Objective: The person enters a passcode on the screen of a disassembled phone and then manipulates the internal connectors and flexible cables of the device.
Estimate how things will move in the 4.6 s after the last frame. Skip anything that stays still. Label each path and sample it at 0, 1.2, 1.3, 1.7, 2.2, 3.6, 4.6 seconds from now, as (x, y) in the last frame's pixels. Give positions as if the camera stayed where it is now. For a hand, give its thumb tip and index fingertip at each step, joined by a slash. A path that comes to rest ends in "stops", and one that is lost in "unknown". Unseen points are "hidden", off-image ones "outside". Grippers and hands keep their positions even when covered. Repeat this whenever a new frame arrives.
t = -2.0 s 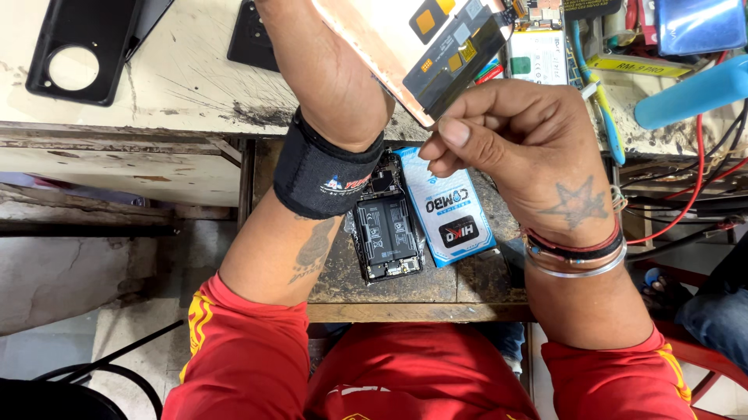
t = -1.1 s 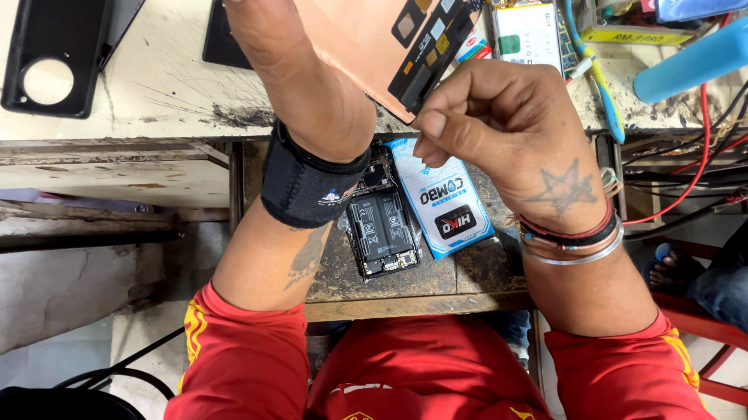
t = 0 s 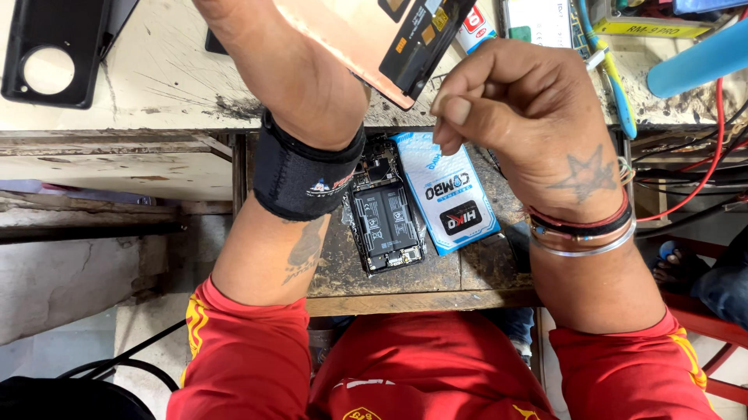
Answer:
copper-backed phone display panel: (380, 35) (358, 10) (360, 8) (353, 0) outside (381, 19) (379, 26)
left hand: (317, 4)/outside outside outside outside outside outside outside
right hand: (455, 105)/(455, 115) (513, 54)/(498, 42) (521, 52)/(506, 29) (502, 47)/(512, 21) (511, 54)/(503, 27) (509, 63)/(518, 58) (505, 48)/(506, 40)

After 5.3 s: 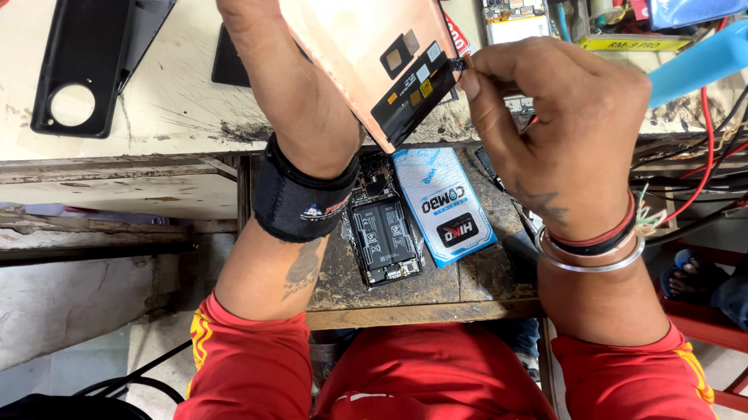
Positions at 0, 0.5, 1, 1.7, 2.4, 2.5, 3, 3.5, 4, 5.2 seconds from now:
copper-backed phone display panel: (376, 56) (398, 35) (415, 5) outside outside outside outside outside outside outside
left hand: (313, 15)/outside outside outside outside (478, 66)/(482, 40) (480, 66)/(484, 39) (473, 64)/(456, 62) (462, 75)/(441, 69) (453, 49)/(433, 45) (473, 40)/(472, 22)
right hand: (485, 81)/(486, 78) (488, 88)/(499, 90) (539, 61)/(511, 78) (549, 55)/(543, 51) (629, 10)/(622, 17) (630, 10)/(628, 15) (579, 61)/(595, 71) (575, 38)/(590, 55) (598, 6)/(603, 29) (609, 9)/(614, 15)

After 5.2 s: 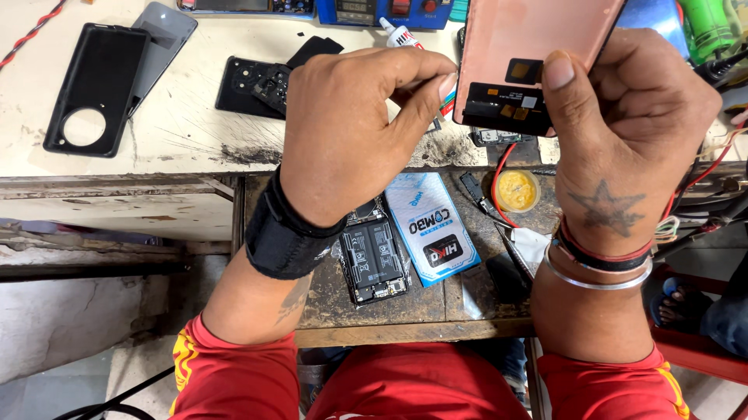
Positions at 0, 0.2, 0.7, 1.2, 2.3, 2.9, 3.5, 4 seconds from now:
copper-backed phone display panel: (532, 49) (530, 50) (505, 55) (505, 57) (531, 56) (525, 60) (499, 72) (455, 133)
left hand: (449, 80)/(448, 66) (448, 82)/(450, 67) (446, 86)/(431, 88) (440, 98)/(422, 93) (421, 56)/(405, 68) (453, 70)/(456, 60) (447, 93)/(435, 94) (411, 154)/(400, 158)
right hand: (556, 57)/(562, 61) (551, 59)/(557, 69) (526, 89)/(536, 91) (526, 80)/(540, 89) (557, 58)/(562, 58) (552, 71)/(558, 68) (520, 78)/(534, 88) (469, 151)/(478, 158)

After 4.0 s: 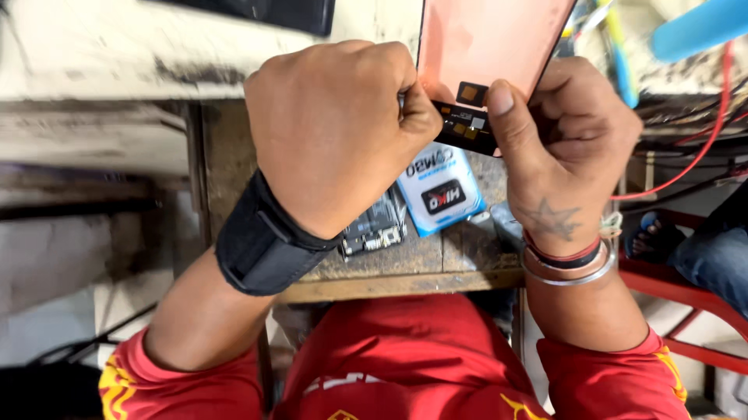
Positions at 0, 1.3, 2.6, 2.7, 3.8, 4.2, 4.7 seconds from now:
copper-backed phone display panel: (485, 56) (466, 138) (476, 129) (478, 129) (475, 122) (468, 122) (466, 121)
left hand: (419, 90)/(403, 95) (399, 156)/(395, 159) (400, 164)/(413, 160) (408, 165)/(414, 158) (418, 136)/(413, 124) (407, 135)/(406, 131) (404, 138)/(401, 132)
right hand: (501, 84)/(512, 94) (497, 131)/(502, 139) (503, 123)/(506, 131) (503, 124)/(506, 130) (500, 132)/(506, 137) (486, 135)/(499, 142) (485, 137)/(500, 143)

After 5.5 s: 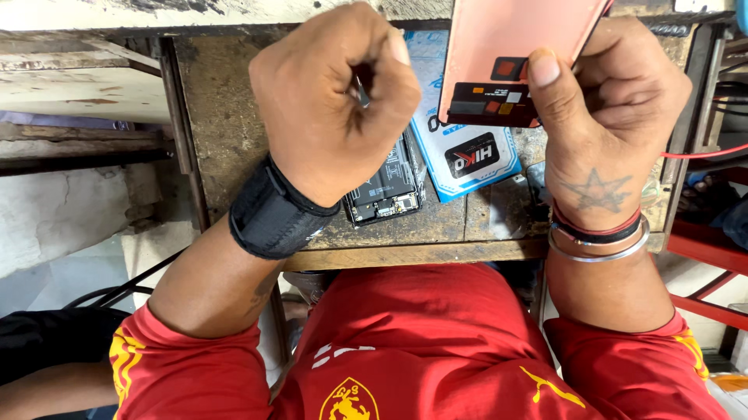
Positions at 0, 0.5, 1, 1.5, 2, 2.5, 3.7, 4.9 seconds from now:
copper-backed phone display panel: (517, 47) (533, 39) (528, 38) (515, 41) (525, 43) (534, 44) (525, 46) (510, 56)
left hand: (401, 38)/(379, 67) (447, 76)/(448, 59) (446, 79)/(434, 75) (435, 86)/(418, 85) (434, 89)/(421, 85) (448, 73)/(422, 70) (438, 79)/(430, 74) (441, 78)/(419, 85)
right hand: (541, 58)/(550, 70) (560, 48)/(565, 66) (545, 67)/(549, 77) (519, 73)/(539, 85) (537, 60)/(552, 73) (554, 51)/(563, 68) (539, 65)/(552, 76) (526, 71)/(544, 87)

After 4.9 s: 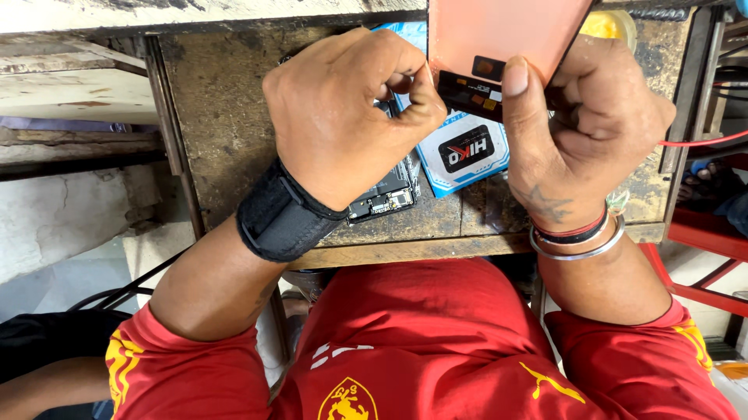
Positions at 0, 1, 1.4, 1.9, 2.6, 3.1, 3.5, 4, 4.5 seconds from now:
copper-backed phone display panel: (500, 47) (503, 43) (504, 42) (528, 38) (536, 25) (524, 6) outside outside (509, 10)
left hand: (430, 72)/(407, 80) (426, 81)/(404, 88) (426, 88)/(406, 88) (424, 85)/(413, 85) (449, 67)/(439, 51) (439, 72)/(432, 63) (441, 72)/(434, 60) (430, 78)/(424, 71) (434, 80)/(422, 75)
right hand: (518, 63)/(537, 78) (524, 54)/(539, 60) (527, 54)/(541, 57) (555, 43)/(571, 47) (561, 36)/(570, 54) (539, 47)/(549, 57) (532, 47)/(542, 60) (515, 55)/(528, 66) (523, 51)/(540, 64)

